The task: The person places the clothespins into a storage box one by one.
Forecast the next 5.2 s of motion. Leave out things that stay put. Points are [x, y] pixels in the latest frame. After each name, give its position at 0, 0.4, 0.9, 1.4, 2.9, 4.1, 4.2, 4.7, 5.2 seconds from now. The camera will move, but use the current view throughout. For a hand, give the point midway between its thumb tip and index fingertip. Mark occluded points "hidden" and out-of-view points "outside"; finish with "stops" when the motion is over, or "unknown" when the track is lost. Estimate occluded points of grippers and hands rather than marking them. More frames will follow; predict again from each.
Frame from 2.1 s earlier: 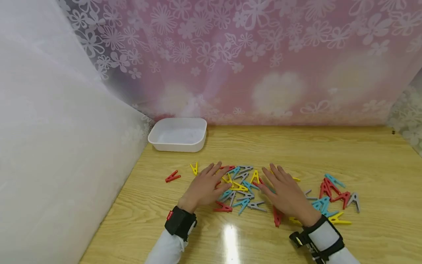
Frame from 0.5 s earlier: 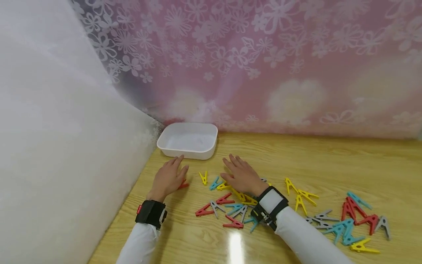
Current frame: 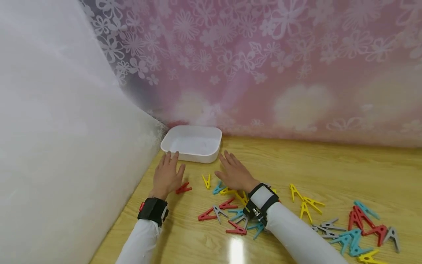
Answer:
white plastic storage box: [192, 143] [192, 143] [191, 143] [201, 143] [260, 143] [271, 143] [271, 143] [271, 145] [270, 148]
left hand: [185, 158] [183, 155] [186, 157] [196, 159] [258, 162] [241, 132] [240, 133] [243, 137] [242, 141]

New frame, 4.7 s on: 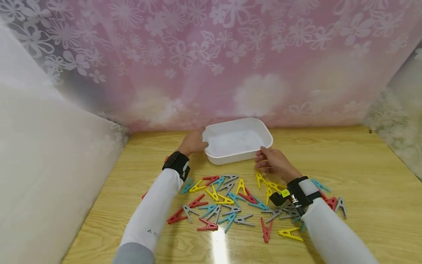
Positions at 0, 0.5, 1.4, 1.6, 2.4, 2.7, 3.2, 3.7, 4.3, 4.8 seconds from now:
left hand: [209, 134] [208, 138] [215, 165] [217, 167] [217, 166] [210, 152] [221, 138] stops
right hand: [261, 151] [268, 144] [264, 132] [264, 131] [261, 131] [270, 135] [288, 146] [298, 156] [314, 158] [294, 176]

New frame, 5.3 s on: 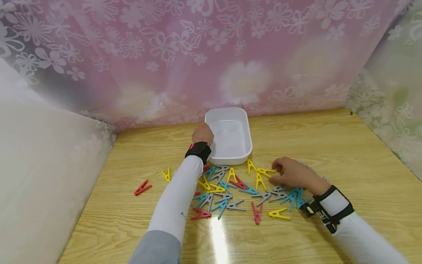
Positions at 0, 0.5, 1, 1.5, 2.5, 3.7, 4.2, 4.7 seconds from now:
yellow clothespin: [266, 172] [266, 170] [270, 148] [250, 133] [230, 140] stops
right hand: [272, 174] [274, 173] [276, 153] [255, 140] [243, 132] [262, 153] [256, 170] [261, 169]

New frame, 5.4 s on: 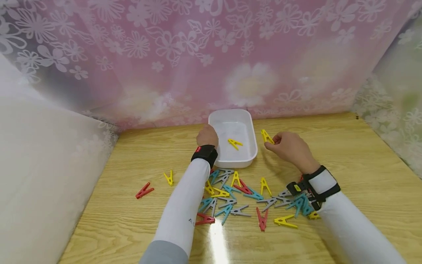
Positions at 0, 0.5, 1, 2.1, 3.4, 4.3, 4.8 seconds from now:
yellow clothespin: [267, 136] [245, 134] [233, 146] [228, 150] stops
right hand: [272, 146] [251, 143] [241, 143] [270, 137] [318, 174] [320, 178] [317, 172]

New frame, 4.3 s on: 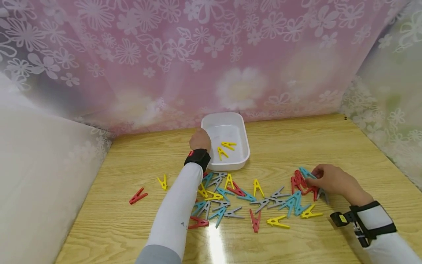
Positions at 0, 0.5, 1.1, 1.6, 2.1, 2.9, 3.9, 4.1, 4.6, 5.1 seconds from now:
blue clothespin: [307, 173] [305, 168] [268, 134] [233, 129] [221, 147] stops
red clothespin: [300, 178] [300, 178] [300, 178] [300, 178] [300, 178] [300, 178] [300, 178] [298, 173] [281, 148] [244, 135]
right hand: [312, 180] [308, 174] [272, 138] [240, 133] [244, 132] [286, 144] [301, 184] [301, 183] [285, 154] [249, 141]

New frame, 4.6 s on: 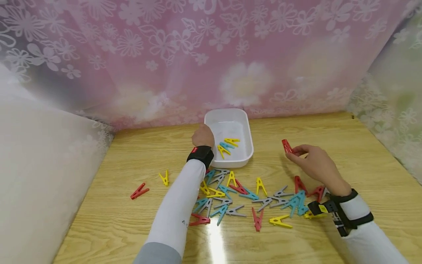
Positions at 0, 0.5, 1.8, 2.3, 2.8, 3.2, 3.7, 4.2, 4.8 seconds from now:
red clothespin: [288, 147] [249, 133] [235, 157] stops
red clothespin: [299, 184] [299, 184] [299, 184] [299, 184] [298, 180] [297, 174] [269, 139] [247, 136] [233, 149]
right hand: [292, 154] [255, 139] [298, 159] [303, 181] [303, 191] [300, 184] [272, 147] [250, 142] [254, 138]

